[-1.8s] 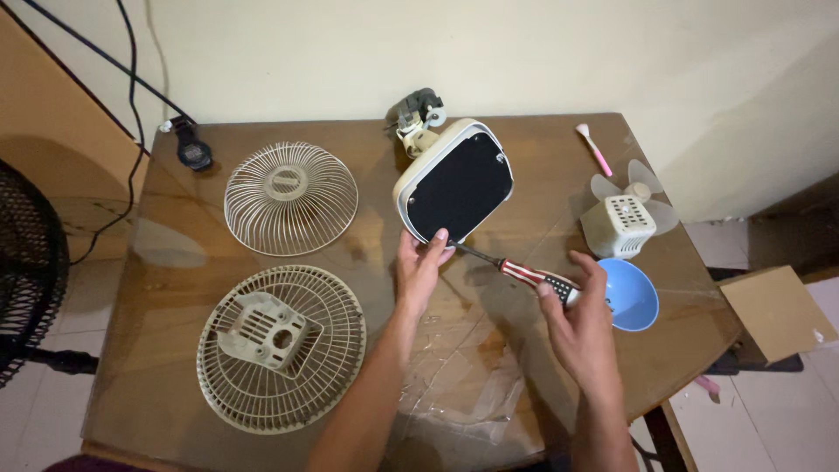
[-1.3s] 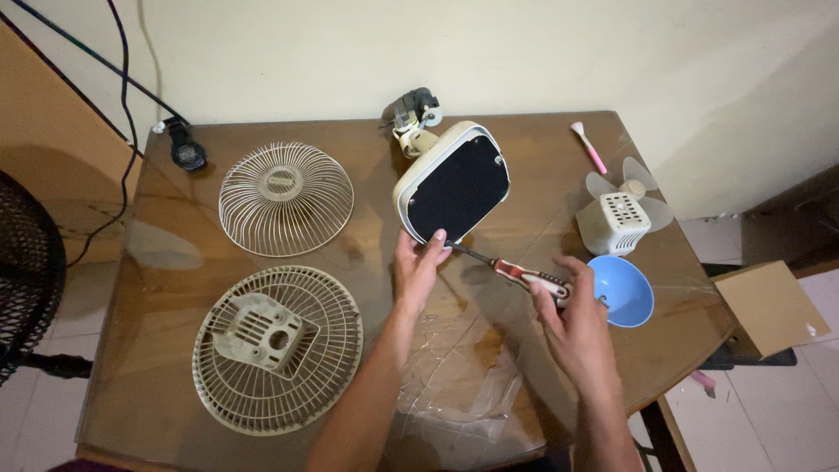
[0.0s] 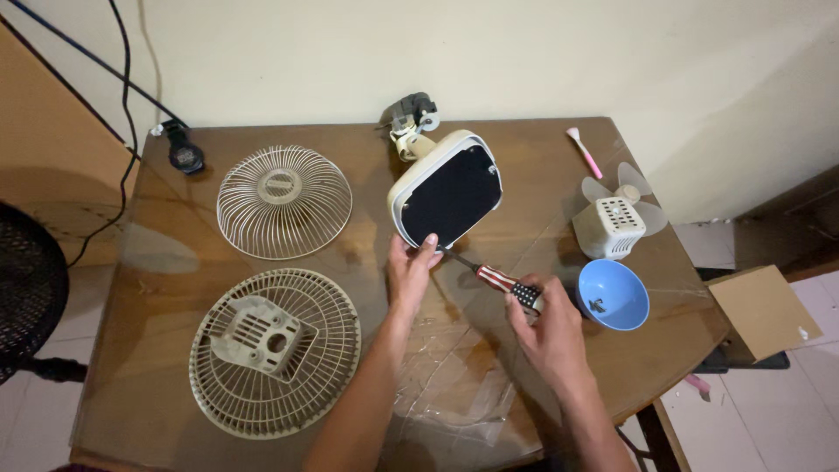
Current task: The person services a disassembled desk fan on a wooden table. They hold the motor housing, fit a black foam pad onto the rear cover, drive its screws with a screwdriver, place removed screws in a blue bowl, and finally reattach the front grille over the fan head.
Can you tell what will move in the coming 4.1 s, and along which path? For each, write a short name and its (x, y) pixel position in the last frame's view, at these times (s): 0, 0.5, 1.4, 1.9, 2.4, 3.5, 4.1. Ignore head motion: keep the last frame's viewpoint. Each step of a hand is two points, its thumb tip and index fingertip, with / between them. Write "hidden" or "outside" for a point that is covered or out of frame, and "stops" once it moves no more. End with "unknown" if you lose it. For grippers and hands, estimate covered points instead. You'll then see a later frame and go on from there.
cream desk fan body with base and motor: (440, 182) (439, 181) (448, 194) (446, 199) (440, 198) (428, 199) (432, 204)
stars-and-stripes screwdriver: (496, 278) (519, 282) (515, 302) stops
left hand: (433, 231)/(421, 221) (433, 232)/(418, 215) (437, 245)/(424, 237) (434, 248)/(416, 242) (428, 240)/(408, 229) (406, 234)/(395, 224) (412, 243)/(399, 229)
right hand: (508, 297)/(528, 281) (544, 296)/(553, 285) (519, 333)/(529, 312) (607, 310)/(599, 298) (588, 306)/(581, 302) (485, 192)/(482, 185) (488, 197)/(487, 184)

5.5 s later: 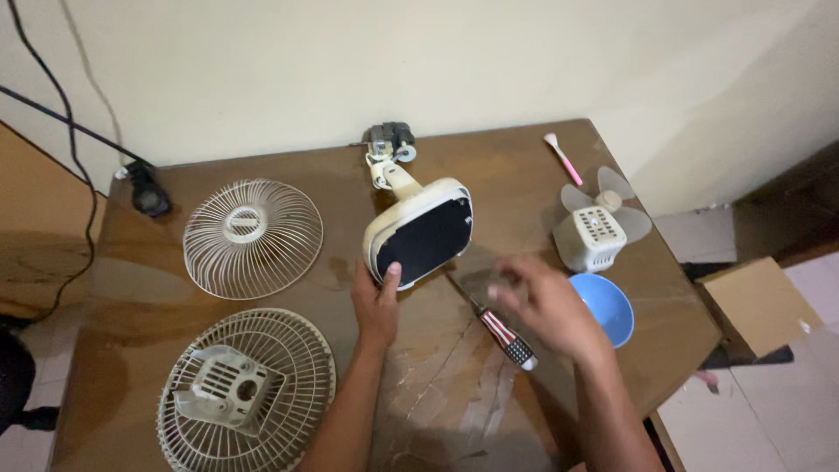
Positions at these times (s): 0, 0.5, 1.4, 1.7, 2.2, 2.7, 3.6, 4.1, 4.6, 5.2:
cream desk fan body with base and motor: (414, 220) (412, 215) (400, 207) (402, 207) (402, 208) (406, 209) (413, 214) (419, 220) (411, 211) (403, 210)
stars-and-stripes screwdriver: (497, 328) (508, 323) (500, 244) (500, 243) (503, 244) (513, 242) (543, 197) (525, 230) (559, 196) (512, 201)
small metal screw: (463, 202) (463, 202) (428, 183) (428, 184) (430, 184) (435, 191) (446, 199) (434, 188) (434, 188) (393, 168)
left hand: (395, 265)/(383, 250) (396, 256)/(381, 244) (382, 250)/(369, 232) (384, 250)/(371, 234) (384, 252)/(370, 236) (389, 252)/(377, 239) (398, 258)/(388, 249) (405, 267)/(395, 261) (398, 263)/(383, 247) (389, 263)/(377, 249)
right hand: (494, 293)/(505, 276) (532, 343)/(531, 328) (529, 271)/(530, 248) (530, 272)/(529, 249) (531, 272)/(532, 249) (541, 265)/(548, 239) (583, 188)/(605, 165) (542, 218)/(549, 197) (603, 230)/(626, 193) (550, 228)/(570, 197)

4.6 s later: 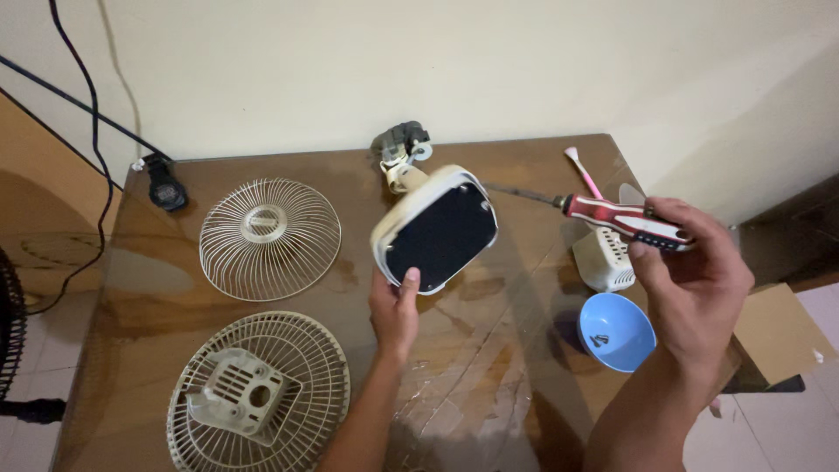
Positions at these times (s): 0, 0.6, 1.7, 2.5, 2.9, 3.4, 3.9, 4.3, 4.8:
cream desk fan body with base and motor: (429, 218) (419, 216) (432, 219) (441, 226) (444, 227) stops
stars-and-stripes screwdriver: (596, 212) (548, 216) (562, 217) (585, 220) (593, 215) (592, 216) (581, 226) (594, 221) (591, 224)
small metal screw: (464, 187) (437, 176) (459, 181) (481, 195) (487, 201) (481, 198) (484, 202) (496, 208) (491, 204)
left hand: (413, 270)/(398, 253) (403, 270)/(390, 255) (422, 272)/(405, 254) (433, 276)/(417, 269) (436, 277)/(420, 275) stops
right hand: (635, 249)/(661, 212) (579, 244)/(602, 214) (592, 234)/(636, 199) (625, 219)/(662, 191) (633, 217)/(658, 195) (622, 219)/(653, 194) (611, 235)/(658, 205) (630, 223)/(648, 201) (627, 228)/(646, 208)

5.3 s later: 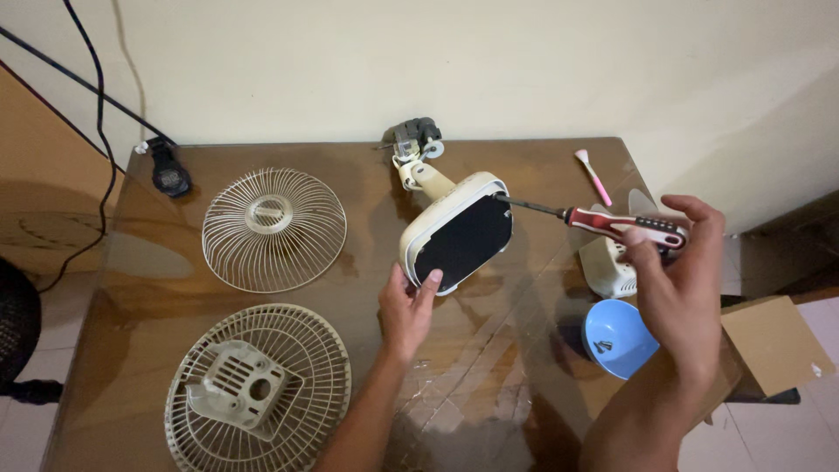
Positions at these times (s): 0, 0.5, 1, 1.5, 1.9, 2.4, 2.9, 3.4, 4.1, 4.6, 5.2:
cream desk fan body with base and motor: (448, 222) (454, 224) (448, 220) (446, 218) (441, 215) (442, 218) (444, 221) (443, 222) (442, 223) (435, 219) (430, 216)
stars-and-stripes screwdriver: (596, 222) (596, 231) (595, 225) (584, 228) (583, 219) (583, 221) (587, 225) (586, 225) (581, 229) (568, 231) (564, 224)
small metal screw: (496, 197) (505, 204) (497, 197) (493, 194) (486, 190) (488, 194) (495, 199) (495, 202) (495, 205) (487, 200) (474, 193)
left hand: (438, 271)/(423, 266) (442, 274)/(428, 268) (437, 271)/(422, 265) (438, 273)/(421, 265) (433, 269)/(416, 254) (433, 272)/(416, 258) (437, 273)/(420, 262) (435, 273)/(420, 264) (431, 274)/(416, 261) (426, 268)/(413, 261) (418, 268)/(402, 253)
right hand: (633, 232)/(668, 204) (635, 232)/(661, 210) (633, 233)/(653, 207) (613, 244)/(646, 218) (623, 237)/(650, 212) (625, 236)/(654, 207) (625, 230)/(650, 210) (618, 225)/(650, 200) (610, 235)/(637, 206) (593, 245)/(615, 213) (593, 240)/(633, 199)

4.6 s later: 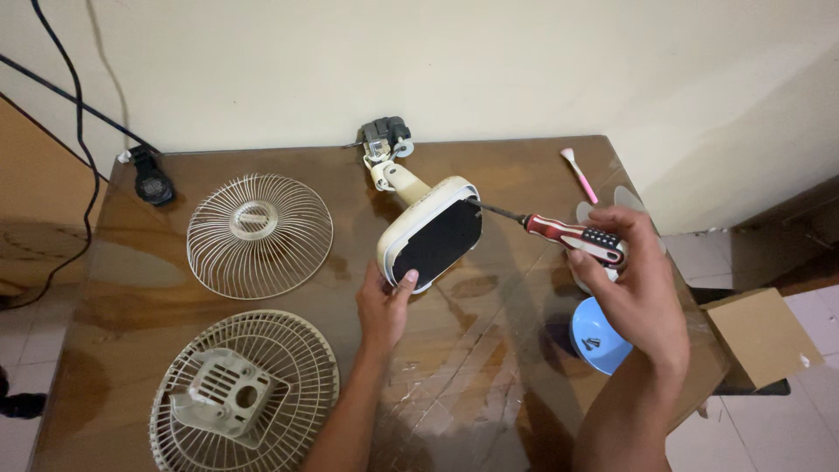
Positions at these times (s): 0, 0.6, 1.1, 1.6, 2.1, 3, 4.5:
stars-and-stripes screwdriver: (551, 229) (546, 222) (549, 222) (547, 221) (560, 223) (526, 316) (514, 320)
left hand: (414, 270)/(402, 262) (406, 269)/(390, 255) (412, 271)/(397, 269) (410, 269)/(398, 265) (416, 270)/(400, 268) (409, 261)/(396, 254) (401, 258)/(381, 245)
right hand: (575, 243)/(596, 210) (575, 238)/(612, 196) (582, 236)/(616, 201) (576, 237)/(607, 199) (594, 236)/(601, 215) (527, 352)/(533, 328) (514, 378)/(524, 354)

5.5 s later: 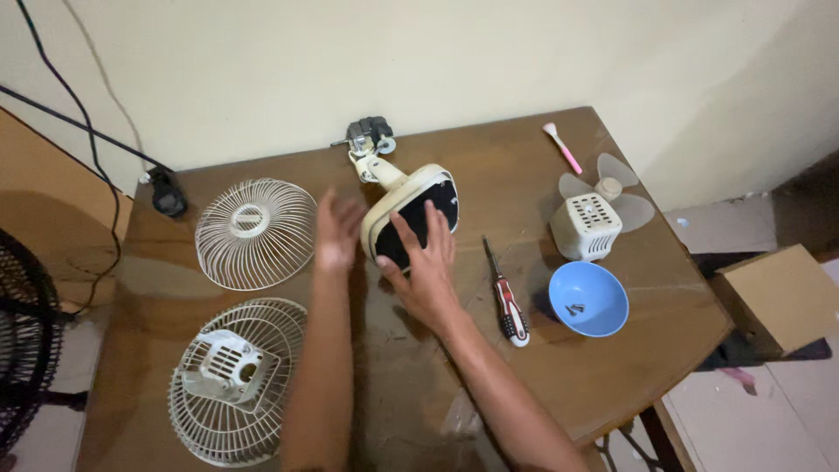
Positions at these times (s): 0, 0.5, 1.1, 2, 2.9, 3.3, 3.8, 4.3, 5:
cream desk fan body with base and motor: (402, 205) (413, 196) (456, 179) (431, 199) (394, 239) stops
round fan grille with motor mount: (245, 380) (245, 380) (245, 380) (245, 380) (245, 380) (251, 371) (311, 324) (434, 170) (441, 108)
left hand: (324, 169)/(340, 167) (367, 104)/(387, 117) (352, 69)/(315, 66) (431, 146)/(384, 127) (272, 418)/(193, 370) (297, 414)/(225, 375) (288, 341)/(244, 289) (344, 198)/(306, 142) (350, 176)/(333, 139)
right hand: (378, 259)/(393, 210) (371, 265)/(410, 209) (398, 243)/(438, 202) (403, 248)/(418, 210) (336, 335)/(326, 304) (344, 329)/(323, 300) (398, 305)/(389, 242) (552, 140)/(541, 129) (561, 154)/(589, 114)

